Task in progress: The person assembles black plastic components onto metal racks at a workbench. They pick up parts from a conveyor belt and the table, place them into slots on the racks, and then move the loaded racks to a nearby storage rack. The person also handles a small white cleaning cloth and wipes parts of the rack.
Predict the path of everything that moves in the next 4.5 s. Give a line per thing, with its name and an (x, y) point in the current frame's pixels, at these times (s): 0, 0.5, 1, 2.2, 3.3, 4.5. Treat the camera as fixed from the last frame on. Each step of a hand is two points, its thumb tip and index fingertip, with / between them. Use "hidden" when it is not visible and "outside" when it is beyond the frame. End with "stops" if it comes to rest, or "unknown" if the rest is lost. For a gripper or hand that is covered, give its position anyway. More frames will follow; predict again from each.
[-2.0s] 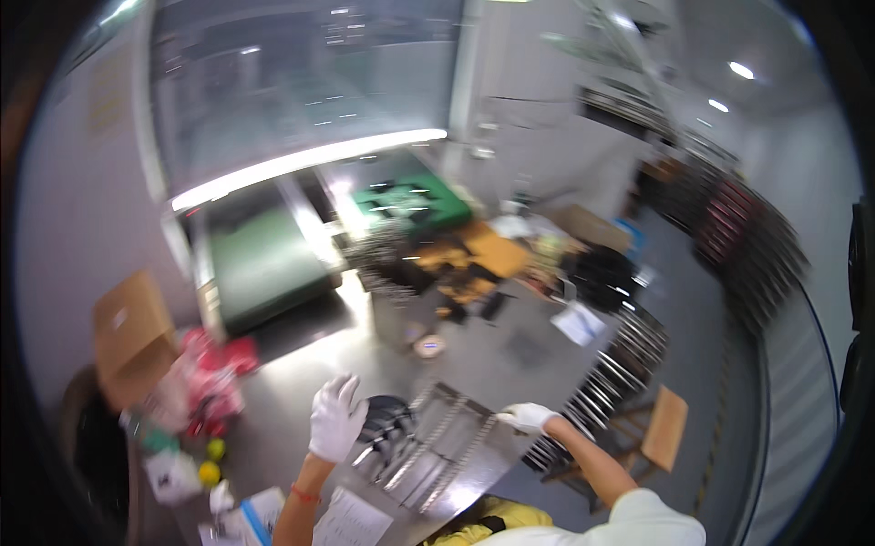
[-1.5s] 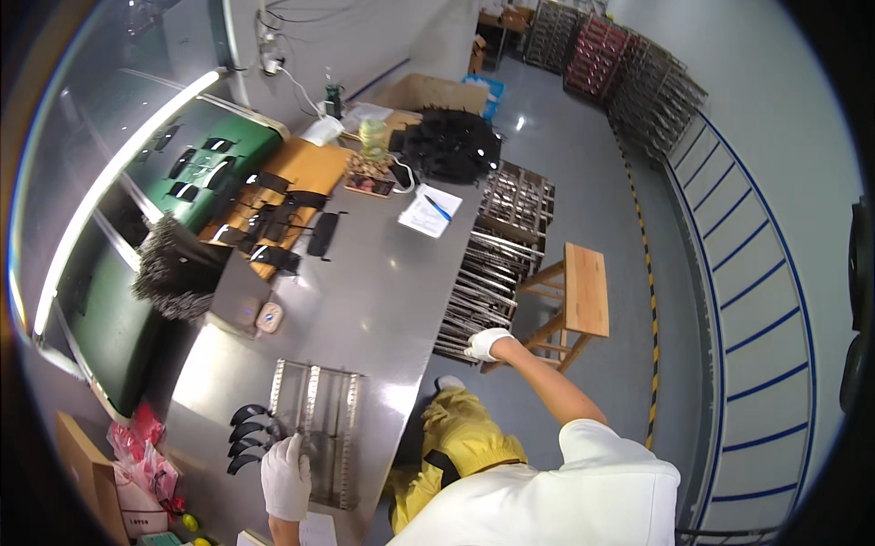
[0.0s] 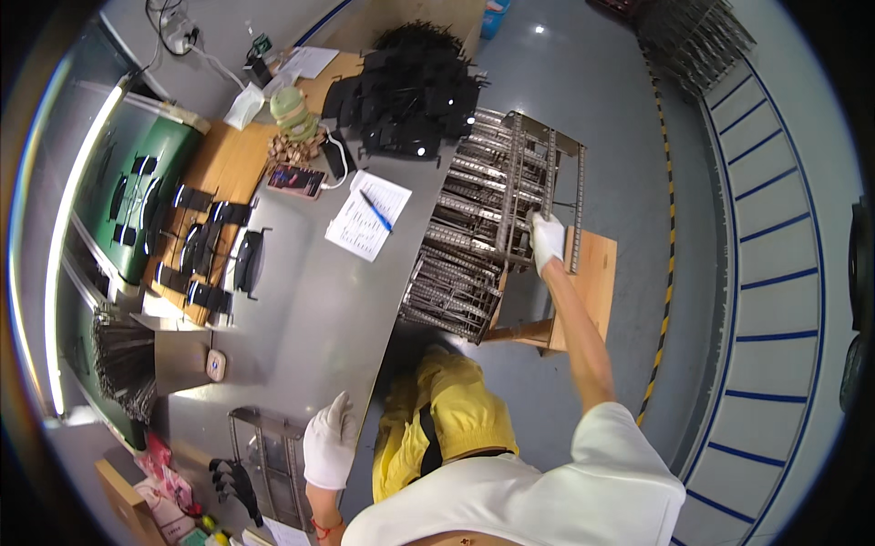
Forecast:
slotted metal rack: (544, 191) (343, 385) (302, 351) (325, 320) stops
black cross-and-ring plastic sprue: (191, 243) (191, 243) (191, 243) (199, 237) (231, 466) (231, 485)
dark tinted visor lens: hidden (191, 199) (191, 199) (198, 192) (290, 365) (287, 386)
dark tinted visor lens: hidden hidden (140, 248) (154, 227) (175, 437) (289, 360)
dark tinted visor lens: hidden (172, 276) (172, 276) (184, 279) (215, 516) (194, 467)
dark tinted visor lens: hidden hidden (190, 261) (224, 248) (280, 515) hidden
left hand: (351, 417)/(346, 395) (365, 382)/(353, 366) (330, 346)/(322, 346) (343, 326)/(338, 324) (209, 487)/(189, 469) (198, 493)/(191, 456)
right hand: (537, 214)/(534, 222) (387, 372)/(395, 351) (271, 254)/(272, 249) (212, 197)/(203, 177) (302, 366)/(295, 342) (311, 369)/(293, 348)

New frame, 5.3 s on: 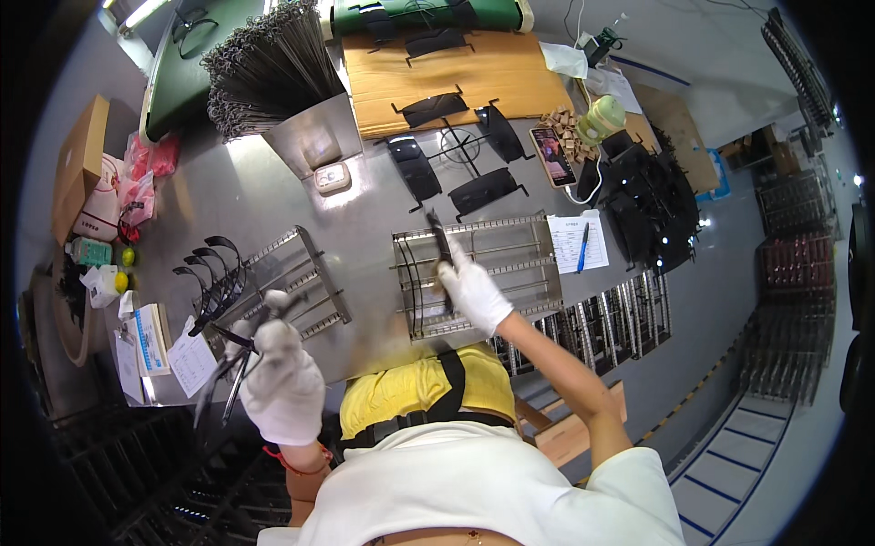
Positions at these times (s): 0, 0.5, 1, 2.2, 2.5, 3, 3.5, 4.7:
black cross-and-ring plastic sprue: (246, 352) (214, 313) (396, 308) (471, 239) hidden hidden hidden hidden
black cross-and-ring plastic sprue: (459, 145) (459, 145) (459, 145) (459, 145) (459, 145) (447, 144) (419, 207) (274, 302)
dark tinted visor lens: (442, 246) (425, 270) hidden hidden hidden (421, 284) stops
dark tinted visor lens: hidden (235, 422) (348, 259) hidden hidden (428, 282) stops
dark tinted visor lens: (500, 132) (500, 132) (500, 132) (500, 132) (500, 132) (491, 134) (448, 197) (437, 280)
dark tinted visor lens: (433, 109) (433, 109) (433, 109) (433, 109) (433, 109) (428, 109) (390, 140) (466, 237)
dark tinted visor lens: (413, 168) (413, 168) (413, 168) (413, 168) (413, 168) (397, 167) (337, 202) (254, 253)
dark tinted visor lens: (483, 190) (483, 190) (483, 190) (483, 190) (483, 190) (465, 196) (420, 330) hidden
left hand: (251, 328)/(281, 292) (181, 326)/(195, 274) (392, 324)/(389, 280) (472, 258)/(451, 225) (468, 253)/(433, 203) (373, 260)/(352, 240) (435, 214)/(397, 171) (275, 285)/(299, 253)
right hand: (439, 269)/(438, 242) (423, 290)/(433, 279) (407, 302)/(384, 259) (496, 274)/(487, 277) (636, 107)/(624, 111) (487, 141)/(495, 121) (470, 236)/(464, 196) (460, 271)/(462, 230)

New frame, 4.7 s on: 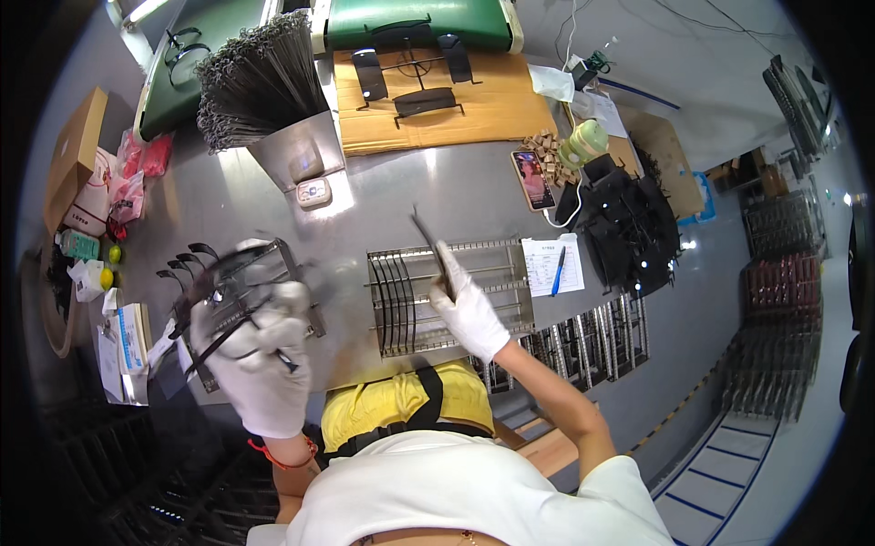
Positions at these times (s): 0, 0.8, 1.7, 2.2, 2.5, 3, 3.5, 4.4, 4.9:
black cross-and-ring plastic sprue: (249, 314) (383, 353) (375, 301) (271, 294) (401, 285) hidden hidden hidden hidden
black cross-and-ring plastic sprue: (413, 64) (413, 64) (413, 64) (413, 64) (413, 64) (413, 64) (421, 95) (309, 242) (315, 275)
dark tinted visor lens: (437, 259) hidden hidden (415, 299) (415, 299) (415, 299) (415, 299) (415, 299) hidden
dark tinted visor lens: (232, 266) (367, 290) (408, 296) (423, 299) (423, 299) (423, 299) (423, 299) (423, 299) hidden
dark tinted visor lens: hidden (266, 347) (348, 252) (430, 287) hidden hidden hidden (434, 297) hidden
dark tinted visor lens: (455, 57) (455, 57) (455, 57) (455, 57) (455, 57) (455, 57) (461, 93) (454, 284) (443, 282)
dark tinted visor lens: (401, 34) (401, 34) (401, 34) (401, 34) (401, 34) (401, 34) (411, 66) (338, 151) (351, 194)
dark tinted visor lens: (369, 75) (369, 75) (369, 75) (369, 75) (369, 75) (369, 75) (376, 100) (197, 205) (214, 247)
dark tinted visor lens: (425, 101) (425, 101) (425, 101) (425, 101) (425, 101) (425, 101) (431, 140) (277, 367) (278, 384)
left hand: (250, 299)/(272, 270) (341, 314)/(402, 315) (359, 308)/(358, 291) (259, 306)/(247, 303) (402, 309)/(370, 290) (439, 304)/(431, 267) (450, 306)/(449, 267) (291, 254)/(312, 184) (282, 280)/(316, 226)
right hand: (431, 292)/(434, 252) (418, 297)/(387, 261) (392, 307)/(379, 260) (433, 323)/(441, 305) (431, 293)/(419, 284) (542, 98)/(533, 102) (455, 112)/(467, 94) (454, 305)/(453, 278) (447, 309)/(450, 284)

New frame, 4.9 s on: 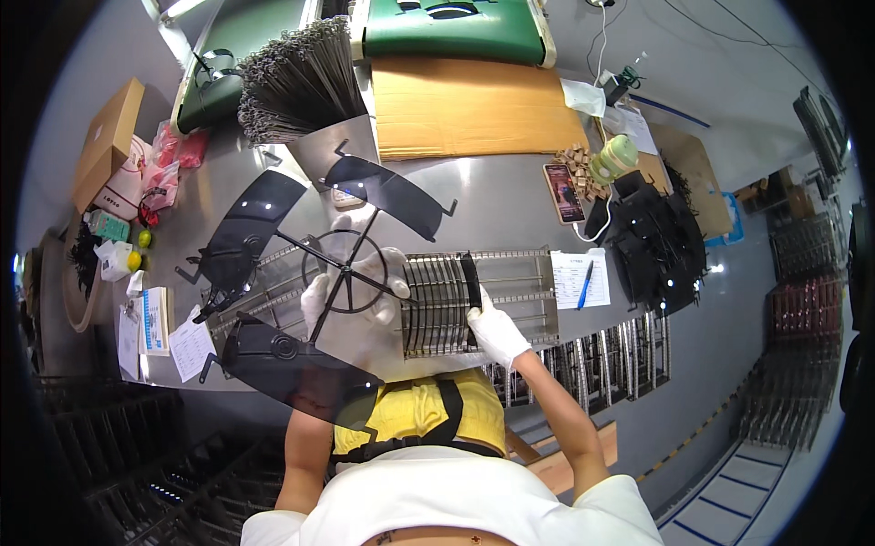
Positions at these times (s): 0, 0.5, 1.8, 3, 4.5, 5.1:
black cross-and-ring plastic sprue: (346, 269) (363, 282) (363, 320) (193, 268) hidden hidden
dark tinted visor lens: (387, 194) (431, 207) hidden hidden hidden hidden
dark tinted visor lens: (249, 232) (275, 210) (370, 218) (473, 298) hidden hidden
dark tinted visor lens: (298, 373) (286, 367) (243, 299) (310, 347) hidden hidden
left hand: (313, 269)/(351, 221) (338, 285)/(381, 226) (348, 280)/(408, 281) (246, 279)/(223, 221) (469, 281)/(437, 219) (394, 256)/(374, 234)
right hand: (474, 315)/(478, 291) (465, 276)/(498, 217) (464, 309)/(484, 239) (468, 297)/(484, 284) (643, 191)/(629, 194) (449, 42)/(448, 57)

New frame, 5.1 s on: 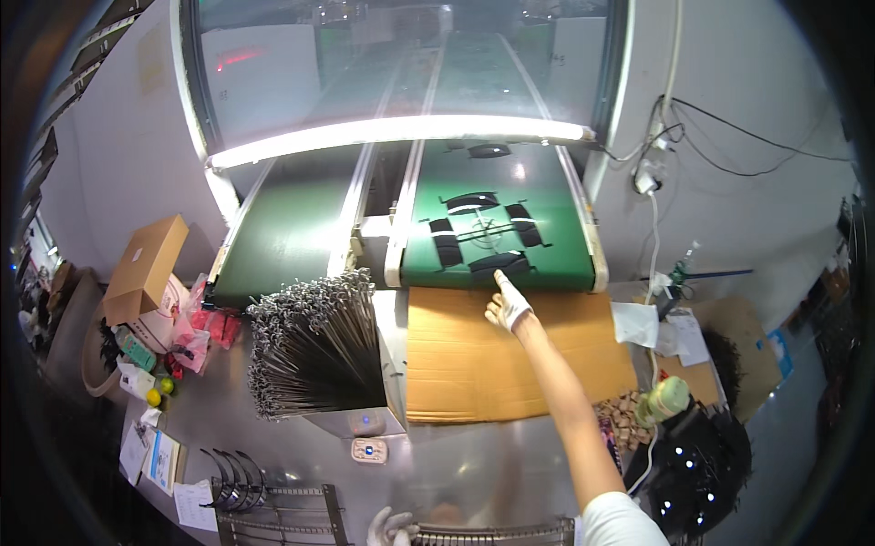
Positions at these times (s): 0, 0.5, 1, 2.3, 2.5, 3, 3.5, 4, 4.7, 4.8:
black cross-and-ring plastic sprue: (485, 231) (511, 315) outside outside outside outside outside outside outside outside
dark tinted visor lens: (499, 265) (556, 362) outside outside outside hidden hidden hidden hidden hidden
dark tinted visor lens: (524, 224) (541, 312) hidden outside outside outside outside outside hidden hidden
dark tinted visor lens: (472, 202) (458, 292) hidden outside outside outside outside outside outside outside
dark tinted visor lens: (446, 242) (475, 339) hidden hidden hidden hidden hidden hidden outside outside
left hand: (409, 530)/(393, 505) (435, 522)/(437, 501) outside/(559, 521) outside outside outside outside outside/(262, 524) outside outside
right hand: (500, 271)/(499, 282) (558, 374)/(553, 355) outside/(551, 516) outside outside/(534, 545) outside outside/(554, 543) outside outside outside

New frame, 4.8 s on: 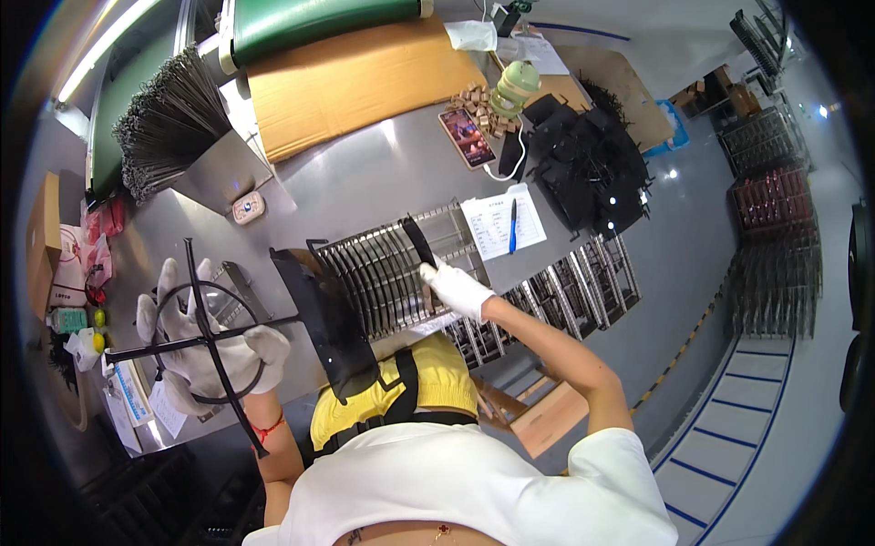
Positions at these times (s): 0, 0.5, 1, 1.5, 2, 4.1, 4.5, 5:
black cross-and-ring plastic sprue: (209, 339) (324, 296) (250, 303) (312, 289) hidden hidden hidden hidden
dark tinted visor lens: (328, 321) (335, 236) (424, 250) (421, 259) hidden hidden hidden hidden
curved glossy black plastic piece: hidden hidden hidden hidden hidden (98, 306) (100, 333) (110, 344)
curved glossy black plastic piece: hidden hidden hidden hidden hidden (101, 281) (177, 296) (200, 292)
left hand: (248, 312)/(154, 295) (346, 298)/(315, 289) (232, 309)/(210, 303) (312, 302)/(286, 293) (410, 295)/(383, 231) (105, 318)/(107, 299) (113, 332)/(120, 321) (123, 361)/(129, 354)
right hand: (423, 266)/(427, 250) (379, 290)/(358, 228) (445, 291)/(445, 284) (427, 297)/(439, 273) (555, 131)/(540, 137) (99, 291)/(101, 284) (177, 269)/(171, 269) (200, 273)/(196, 274)

